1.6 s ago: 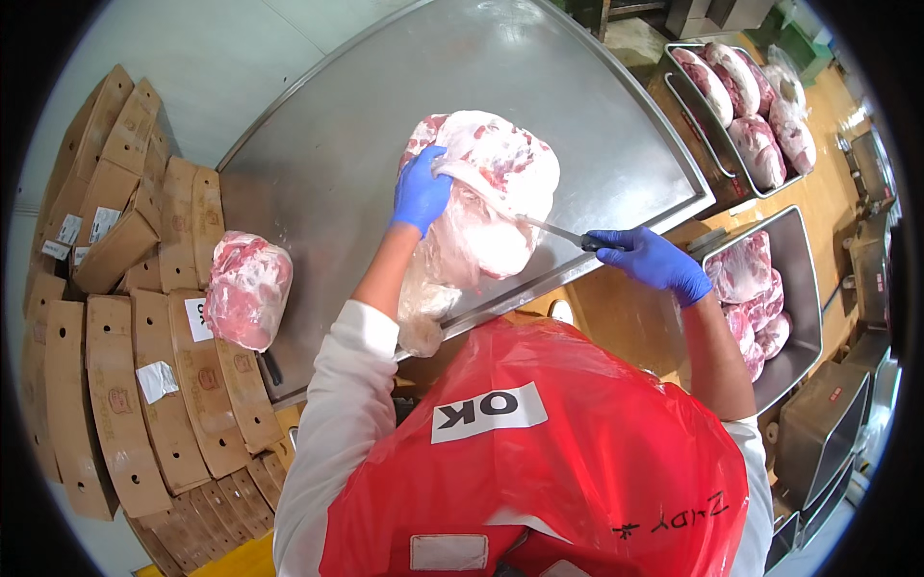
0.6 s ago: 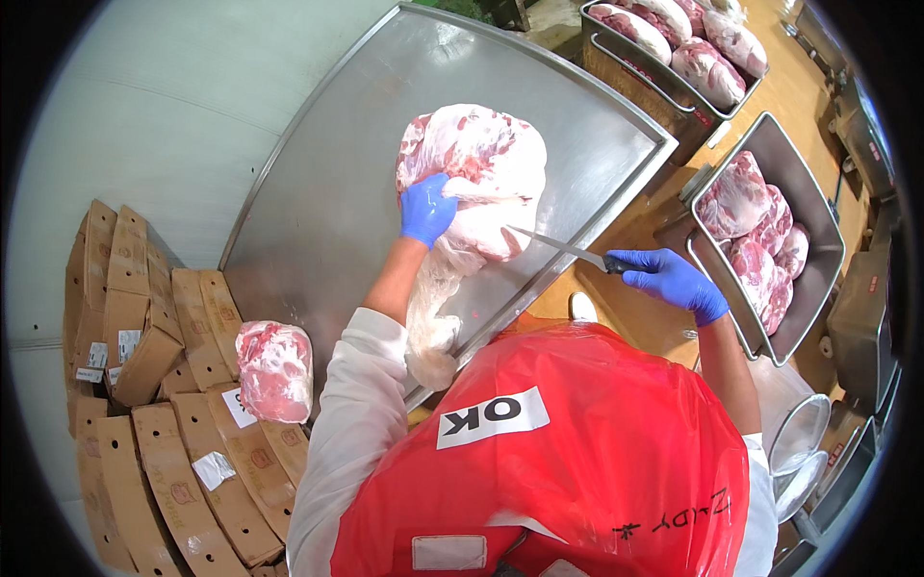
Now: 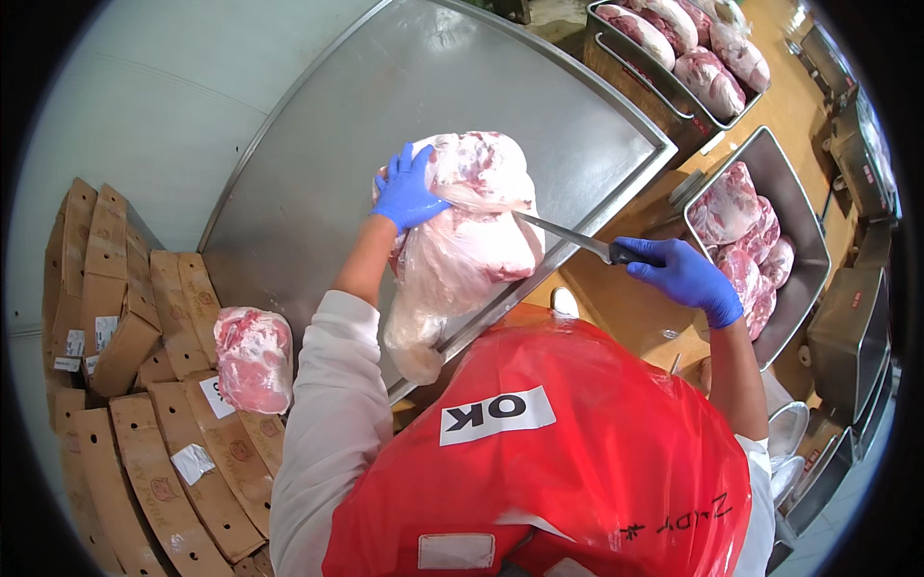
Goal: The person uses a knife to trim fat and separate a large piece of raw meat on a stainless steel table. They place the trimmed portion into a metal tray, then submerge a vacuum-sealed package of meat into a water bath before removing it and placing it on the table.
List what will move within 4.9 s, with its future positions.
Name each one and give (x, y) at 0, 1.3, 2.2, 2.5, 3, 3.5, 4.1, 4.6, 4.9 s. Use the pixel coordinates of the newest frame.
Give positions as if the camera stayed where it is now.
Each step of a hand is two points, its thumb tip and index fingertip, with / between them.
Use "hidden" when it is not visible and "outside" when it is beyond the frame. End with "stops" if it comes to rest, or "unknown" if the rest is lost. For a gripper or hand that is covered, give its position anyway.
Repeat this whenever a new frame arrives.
long knife with black handle: (585, 242) (520, 221) (565, 252) (576, 252) (567, 246) (576, 246) (577, 250) (568, 247) (562, 242)
large fatty piece of raw meat: (468, 205) (419, 198) (465, 197) (465, 205) (469, 195) (461, 202) (461, 219) (444, 221) (443, 218)
translucent plastic wrap: (433, 281) (348, 275) (416, 176) (411, 198) (429, 173) (412, 186) (414, 219) (405, 233) (404, 227)
left hand: (442, 196)/(431, 148) (277, 252)/(274, 237) (442, 199)/(405, 153) (428, 247)/(404, 206) (428, 182)/(416, 149) (416, 219)/(410, 192) (428, 219)/(412, 172) (449, 226)/(408, 157) (415, 216)/(395, 173)
right hand: (631, 268)/(621, 241) (569, 242)/(554, 211) (618, 276)/(603, 248) (629, 279)/(617, 251) (624, 268)/(609, 240) (627, 270)/(615, 245) (627, 280)/(614, 248) (618, 272)/(605, 241) (612, 268)/(599, 235)

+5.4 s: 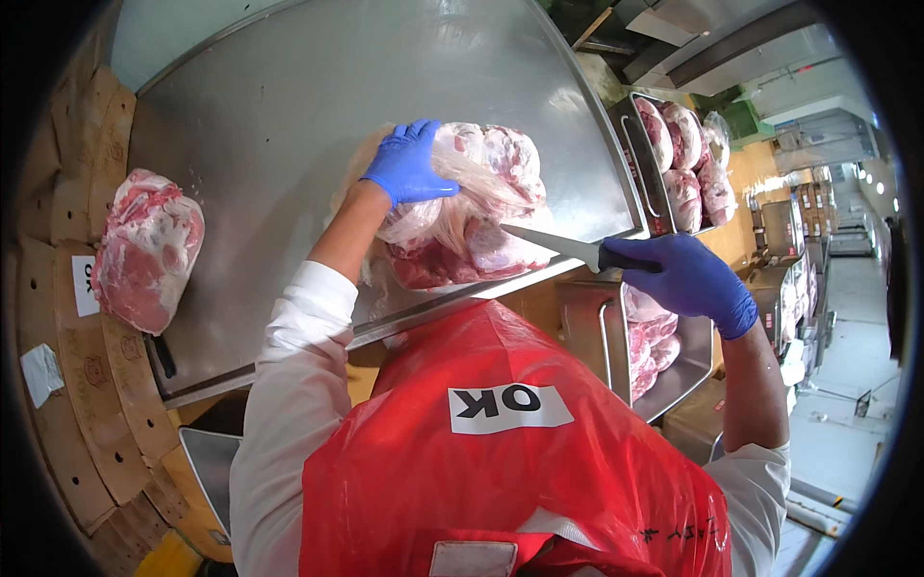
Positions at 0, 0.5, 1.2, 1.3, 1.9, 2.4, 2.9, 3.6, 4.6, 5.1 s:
long knife with black handle: (577, 250) (566, 217) (535, 275) (534, 278) (548, 280) (605, 257) (589, 226) (553, 249) (576, 239) (536, 268)
translucent plastic wrap: (416, 199) (413, 204) (418, 201) (424, 200) (420, 196) (428, 204) (439, 202) (426, 189) (431, 204) (431, 196)
left hand: (448, 183)/(439, 119) (454, 187)/(438, 127) (445, 172)/(428, 117) (444, 174)/(428, 119) (431, 172)/(407, 120) (442, 185)/(421, 130) (439, 184)/(414, 131) (431, 170)/(400, 126) (444, 168)/(421, 123) (426, 157)/(414, 129)
right hand: (627, 277)/(614, 249) (616, 228)/(607, 212) (560, 308)/(563, 279) (552, 308)/(557, 279) (581, 330)/(584, 296) (653, 284)/(641, 263) (628, 240)/(611, 220) (571, 292)/(582, 260) (629, 256)/(603, 222) (550, 267)/(544, 253)

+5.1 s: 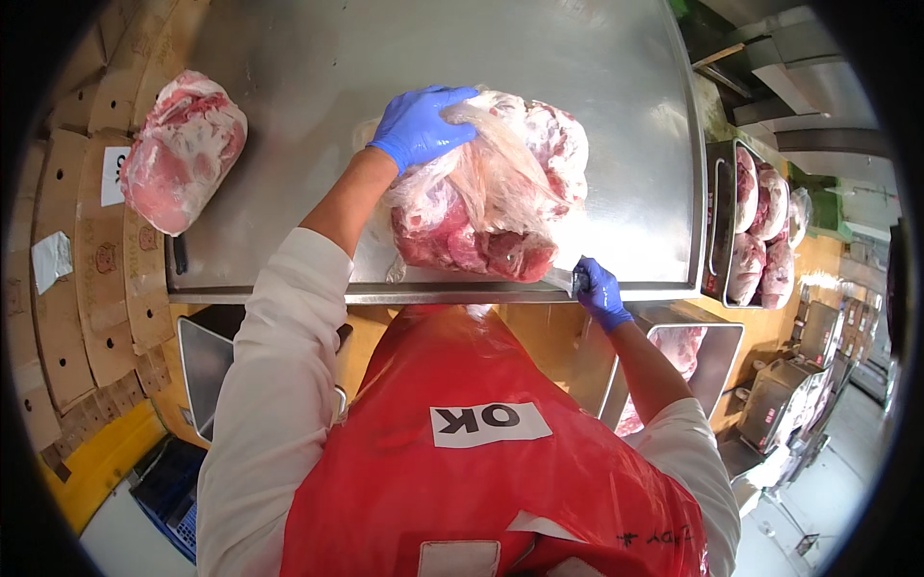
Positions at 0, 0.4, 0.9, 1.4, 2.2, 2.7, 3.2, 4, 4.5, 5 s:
long knife with black handle: (563, 280) (553, 266) (543, 262) (542, 262) (533, 263) (535, 261) (539, 265) (609, 302) (630, 298) (630, 266)
large fatty piece of raw meat: (488, 186) (490, 183) (506, 182) (514, 187) (518, 182) (513, 185) (536, 195) (506, 180) (509, 195) (498, 185)
translucent plastic wrap: (468, 170) (469, 153) (449, 137) (450, 139) (472, 143) (463, 132) (483, 135) (476, 151) (478, 170) (470, 178)
left hand: (474, 128)/(473, 93) (477, 119)/(471, 88) (507, 213)/(502, 195) (537, 177)/(518, 200) (486, 216)/(509, 167) (514, 188)/(500, 184) (566, 178)/(552, 167) (509, 118)/(489, 75) (520, 137)/(488, 83) (512, 140)/(479, 87)
right hand: (578, 284)/(577, 268) (567, 276)/(571, 261) (566, 272)/(567, 258) (566, 271)/(564, 256) (559, 274)/(561, 261) (562, 273)/(564, 260) (561, 272)/(562, 261) (620, 354)/(637, 327) (669, 357)/(669, 318) (680, 313)/(667, 274)

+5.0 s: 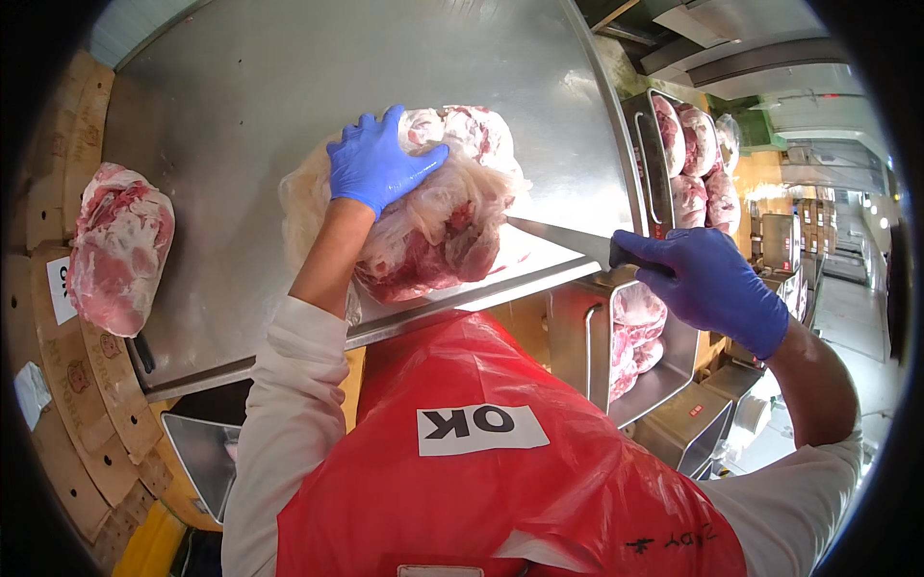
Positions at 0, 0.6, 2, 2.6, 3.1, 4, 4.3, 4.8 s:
long knife with black handle: (589, 245) (545, 271) (601, 272) (571, 275) (501, 260) (597, 266) (547, 260) (499, 240)
large fatty piece of raw meat: (437, 202) (438, 200) (436, 241) (435, 235) (401, 219) (433, 240) (423, 233) (395, 202)
translucent plastic wrap: (409, 202) (402, 187) (403, 222) (401, 225) (360, 201) (392, 219) (386, 225) (360, 191)
left hand: (441, 154)/(394, 109) (423, 150)/(381, 107) (424, 180)/(379, 140) (412, 174)/(360, 139) (370, 156)/(317, 132) (410, 175)/(354, 153) (398, 183)/(347, 160) (349, 146)/(303, 128)
right hand: (648, 274)/(625, 242) (569, 313)/(570, 278) (653, 290)/(634, 272) (606, 310)/(602, 276) (523, 295)/(527, 267) (650, 280)/(630, 262) (589, 296)/(572, 265) (525, 278)/(524, 243)

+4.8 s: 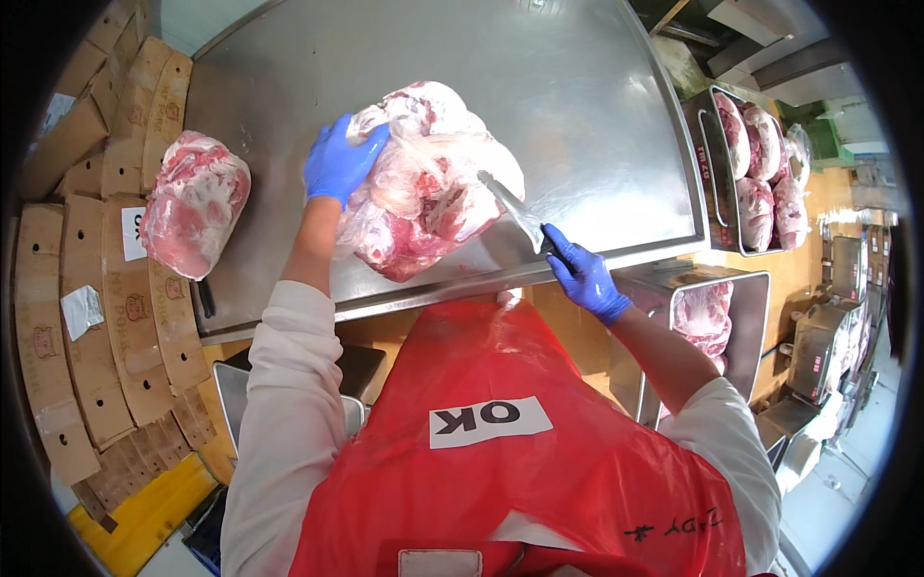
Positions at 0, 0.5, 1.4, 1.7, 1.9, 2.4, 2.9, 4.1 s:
long knife with black handle: (525, 221) (495, 223) (552, 251) (564, 253) (571, 260) (568, 253) (552, 242) (548, 268)
large fatty piece of raw meat: (427, 180) (420, 188) (425, 204) (415, 213) (415, 221) (424, 227) (417, 223) (402, 222)
translucent plastic wrap: (400, 170) (388, 170) (385, 173) (396, 188) (388, 194) (398, 200) (392, 203) (374, 198)
left hand: (383, 130)/(349, 116) (369, 133)/(342, 132) (412, 141)/(418, 142) (368, 163)/(327, 131) (358, 178)/(319, 161) (371, 176)/(337, 163) (368, 175)/(339, 162) (334, 180)/(313, 180)
right hand: (551, 261)/(549, 225) (505, 259)/(515, 224) (579, 302)/(586, 263) (603, 295)/(594, 259) (620, 296)/(606, 265) (627, 287)/(603, 253) (598, 265)/(578, 243) (595, 312)/(587, 275)

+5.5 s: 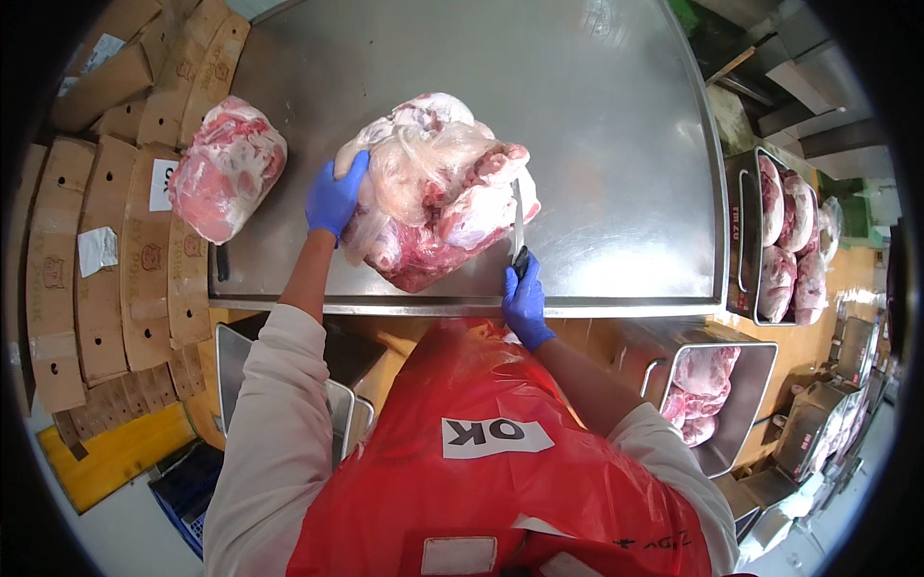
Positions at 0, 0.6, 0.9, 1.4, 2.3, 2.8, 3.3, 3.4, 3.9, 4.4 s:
long knife with black handle: (518, 234) (516, 232) (512, 242) (598, 283) (512, 294) (519, 280) (529, 282) (523, 269) (560, 274) (530, 255)
large fatty piece of raw meat: (436, 193) (437, 190) (435, 192) (443, 207) (459, 226) (455, 222) (448, 214) (448, 209) (449, 206) (452, 213)
translucent plastic wrap: (413, 164) (410, 164) (407, 165) (413, 179) (411, 208) (409, 202) (413, 190) (416, 186) stops
left hand: (364, 156)/(347, 162) (365, 158)/(338, 169) (365, 158)/(335, 169) (382, 157)/(355, 159) (423, 158)/(400, 154) (417, 159)/(399, 161) (396, 141)/(376, 145) (396, 143)/(374, 147) (382, 150)/(362, 153) (392, 149)/(374, 152)
right hand: (508, 272)/(526, 252) (490, 262)/(497, 283) (490, 267)/(485, 290) (604, 334)/(609, 330) (569, 350)/(548, 313) (568, 322)/(550, 293) (564, 330)/(555, 299) (554, 326)/(551, 295) (613, 337)/(601, 298) (592, 293)/(575, 251)

